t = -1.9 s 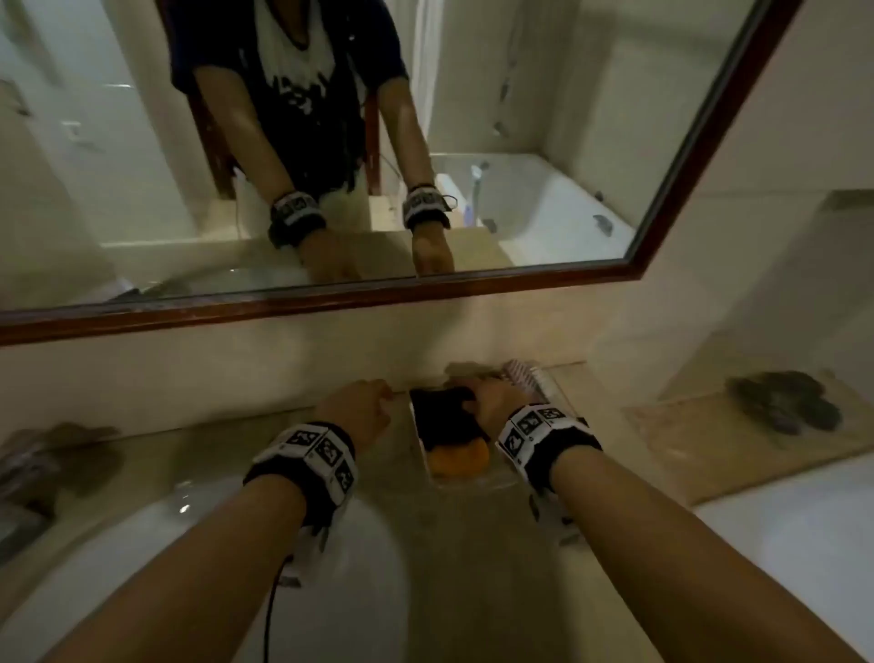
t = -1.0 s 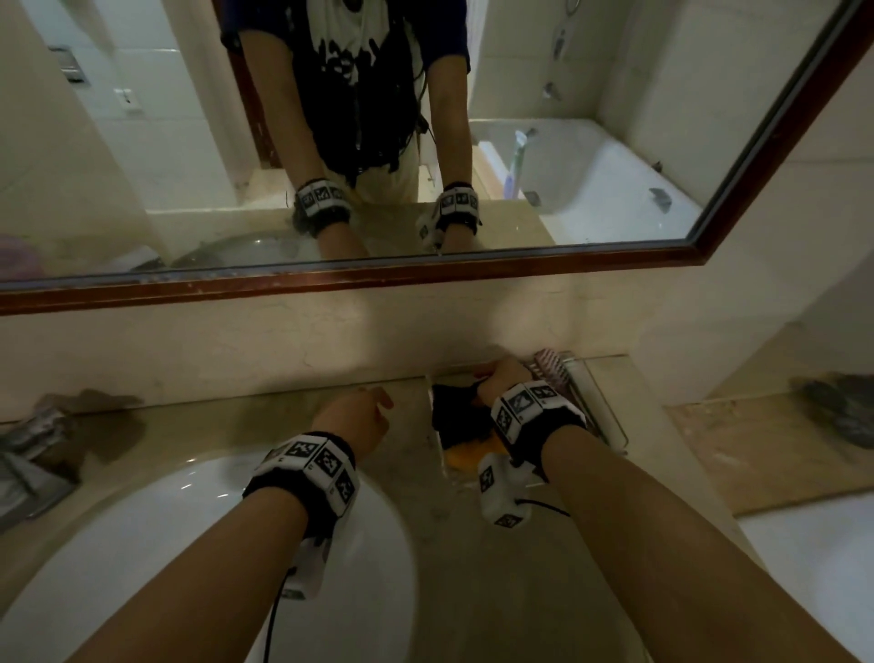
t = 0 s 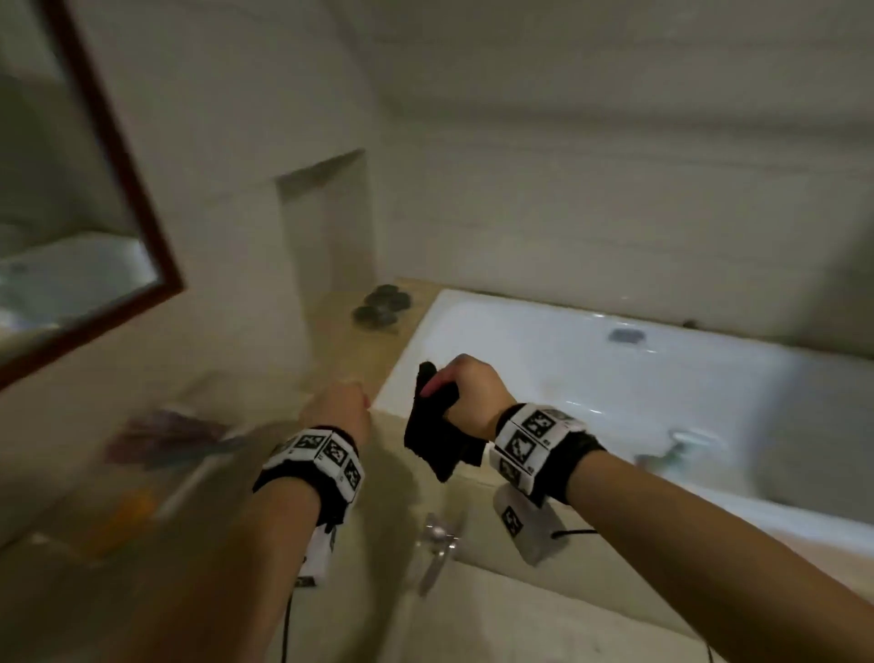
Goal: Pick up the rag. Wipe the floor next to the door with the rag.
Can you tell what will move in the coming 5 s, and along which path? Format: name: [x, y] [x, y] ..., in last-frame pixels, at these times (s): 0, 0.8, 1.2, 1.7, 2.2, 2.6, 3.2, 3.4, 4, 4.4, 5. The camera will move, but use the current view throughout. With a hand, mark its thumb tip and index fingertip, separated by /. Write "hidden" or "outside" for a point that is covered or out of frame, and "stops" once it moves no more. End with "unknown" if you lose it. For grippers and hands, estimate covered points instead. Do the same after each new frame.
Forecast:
black rag: [438, 427] outside outside outside outside outside outside outside outside outside outside
left hand: [356, 404]/[365, 403] outside outside outside outside outside outside outside outside outside outside
right hand: [450, 407]/[423, 398] outside outside unknown

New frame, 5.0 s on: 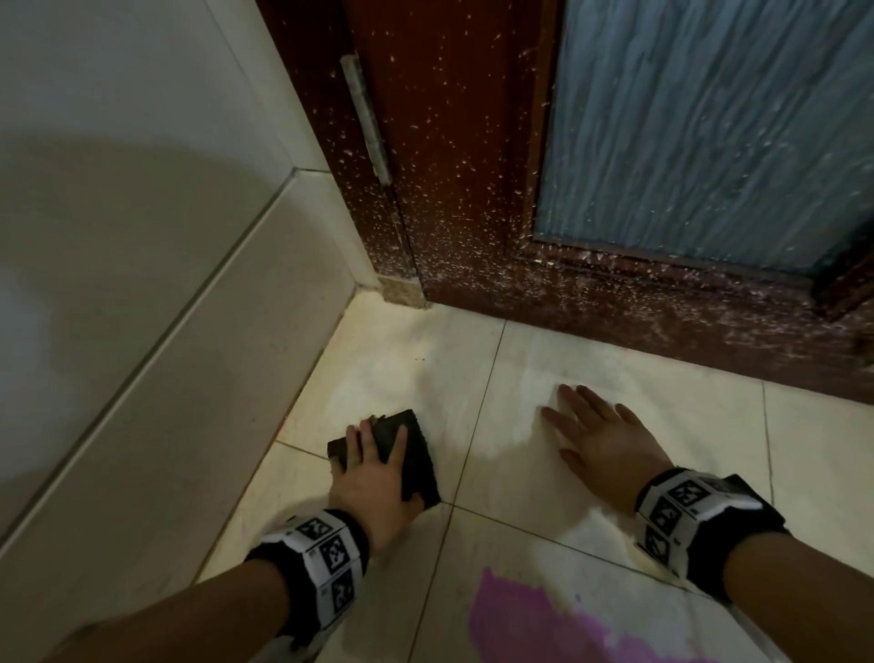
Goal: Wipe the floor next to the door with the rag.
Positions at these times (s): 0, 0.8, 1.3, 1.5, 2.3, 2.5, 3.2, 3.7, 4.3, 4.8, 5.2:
black rag: [391, 458] [352, 342] [393, 402] [378, 330] [474, 386] [423, 308] [439, 357] [457, 437] [367, 404] [433, 383] [490, 474]
left hand: [420, 488]/[401, 420] [382, 347]/[358, 314] [388, 474]/[415, 418] [385, 345]/[383, 312] [460, 418]/[485, 375] [430, 329]/[413, 293] [432, 399]/[454, 349] [443, 489]/[493, 442] [375, 435]/[380, 375] [427, 424]/[447, 361] [475, 512]/[521, 466]
right hand: [559, 443]/[540, 397] [556, 407]/[537, 377] [562, 414]/[543, 376] [568, 418]/[545, 376] [592, 418]/[572, 379] [616, 418]/[599, 378] [619, 437]/[598, 391] [611, 442]/[592, 393] [612, 454]/[588, 406] [626, 462]/[590, 415] [609, 455]/[573, 408]

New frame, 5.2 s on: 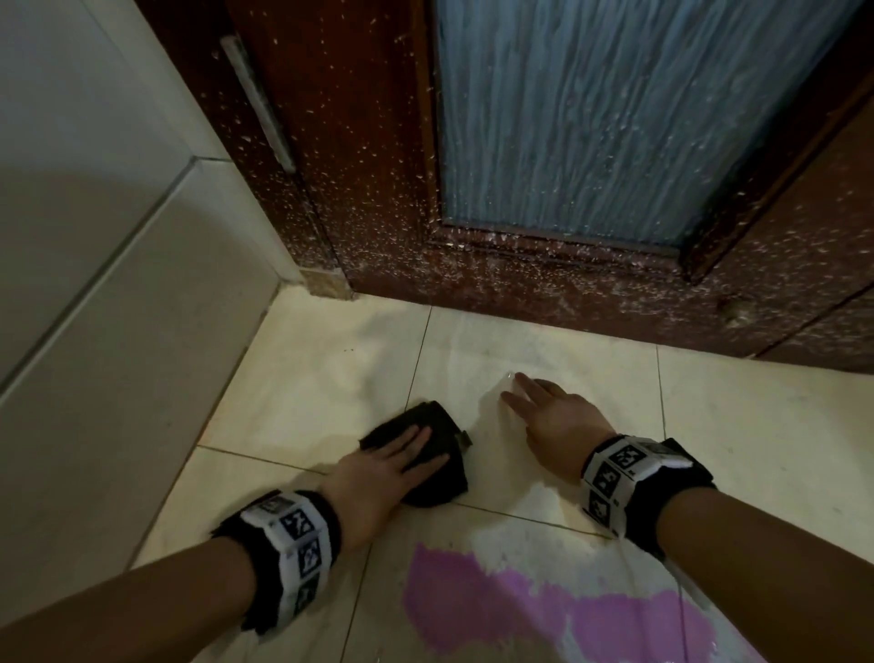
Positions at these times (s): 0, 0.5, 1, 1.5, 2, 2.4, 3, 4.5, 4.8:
black rag: [419, 452] [399, 460] [432, 367] [412, 462] [343, 344] [353, 449] [423, 406] [493, 451] [600, 368]
left hand: [407, 490]/[449, 442] [341, 498]/[343, 377] [342, 500]/[345, 374] [342, 499]/[344, 373] [342, 489]/[288, 390] [318, 508]/[295, 387] [383, 476]/[363, 368] [418, 499]/[424, 380] [419, 502]/[430, 382]
right hand: [527, 423]/[496, 383] [400, 480]/[361, 443] [443, 393]/[425, 348] [432, 523]/[409, 471] [350, 358]/[335, 326] [356, 471]/[331, 443] [437, 457]/[419, 409] [512, 478]/[480, 422] [602, 387]/[601, 345]

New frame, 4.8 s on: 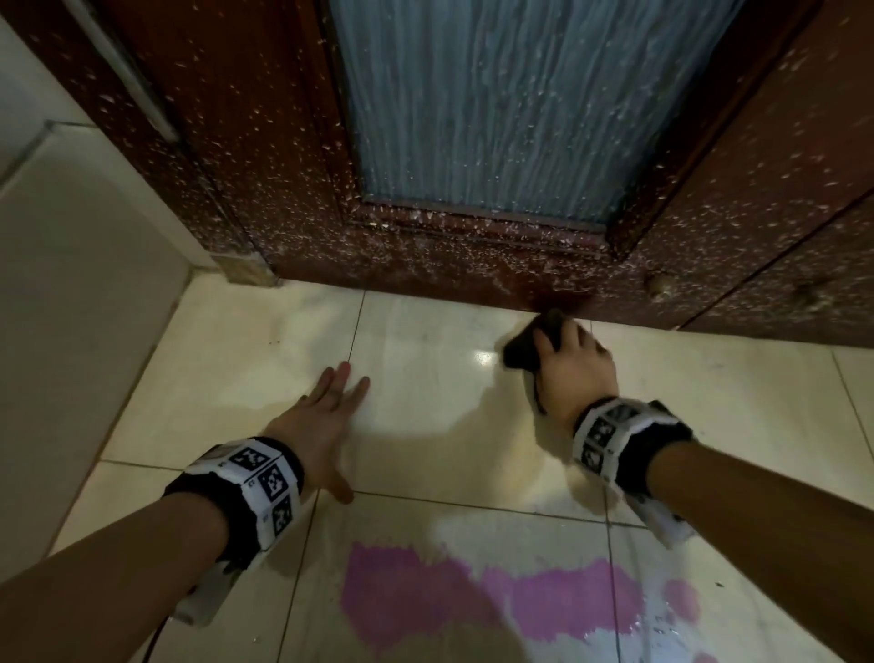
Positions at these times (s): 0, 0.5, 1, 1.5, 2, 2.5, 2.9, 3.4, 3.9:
black rag: [537, 347] [572, 362] [511, 459] [520, 507] [621, 349] [681, 382] [580, 485] [638, 505] [840, 506]
left hand: [355, 498]/[364, 371] [354, 500]/[364, 374] [354, 499]/[361, 375] [389, 449]/[384, 362] [455, 490]/[460, 373] [460, 488]/[461, 373] [472, 487]/[474, 371] [546, 509]/[570, 397] [529, 438]/[569, 392]
right hand: [538, 367]/[537, 324] [573, 379]/[569, 332] [549, 564]/[515, 480] [545, 613]/[517, 539] [616, 372]/[624, 335] [681, 397]/[681, 352] [607, 557]/[570, 487] [649, 542]/[617, 470] [863, 539]/[816, 471]

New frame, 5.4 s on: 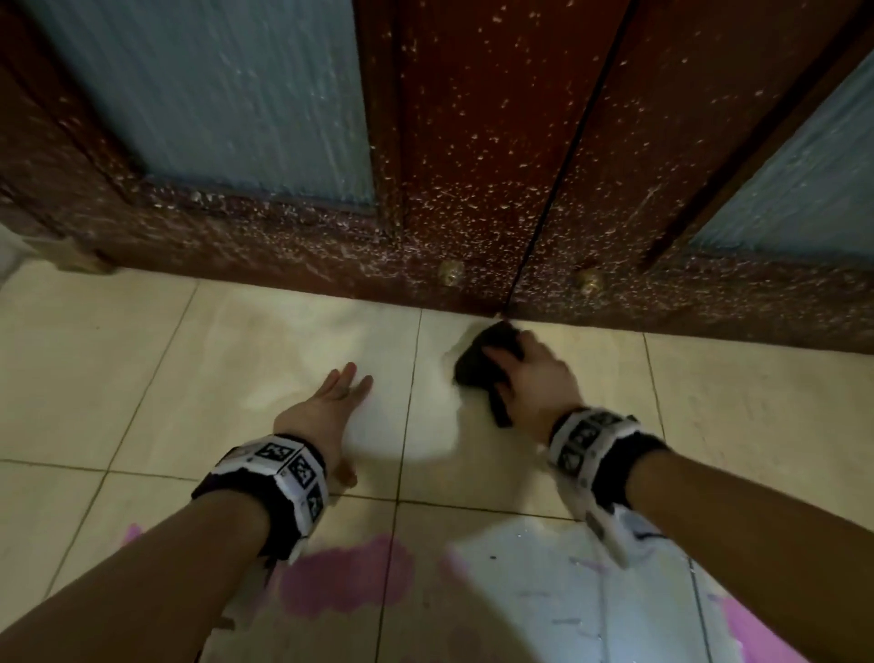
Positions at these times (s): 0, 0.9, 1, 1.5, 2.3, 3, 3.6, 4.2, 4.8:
black rag: [489, 362] [554, 503] [564, 508] [598, 507] [600, 563] [852, 512] [748, 354] [765, 378] [752, 423]
left hand: [351, 479]/[368, 371] [460, 470]/[470, 376] [464, 480]/[477, 383] [459, 494]/[475, 395] [442, 486]/[444, 390] [592, 492]/[597, 400] [618, 506]/[614, 401] stops
right hand: [492, 370]/[478, 332] [583, 581]/[548, 528] [599, 587]/[558, 533] [624, 580]/[590, 522] [636, 627]/[593, 563] [860, 540]/[840, 473] [719, 368]/[727, 350] [768, 392]/[755, 357] [759, 448]/[734, 404]

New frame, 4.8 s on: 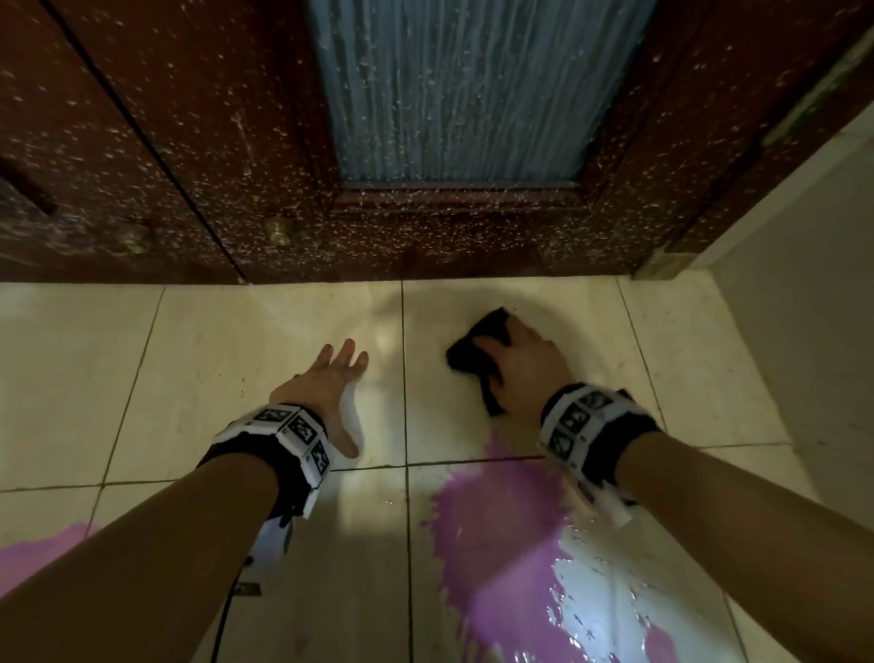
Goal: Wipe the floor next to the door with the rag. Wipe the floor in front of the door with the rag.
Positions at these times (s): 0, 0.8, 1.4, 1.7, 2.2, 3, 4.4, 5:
black rag: [482, 353] [558, 403] [608, 425] [682, 314] [695, 280] [607, 377] [579, 512] [693, 474]
left hand: [349, 456]/[362, 351] [465, 434]/[457, 348] [498, 416]/[473, 337] [497, 424]/[480, 337] [500, 423]/[482, 335] [499, 423]/[482, 335] [431, 478]/[439, 397] [491, 505]/[502, 430]
right hand: [487, 376]/[470, 337] [559, 429]/[541, 395] [611, 479]/[598, 433] [680, 330]/[682, 299] [671, 303]/[695, 280] [614, 397]/[601, 356] [609, 611]/[579, 528] [690, 498]/[690, 447]

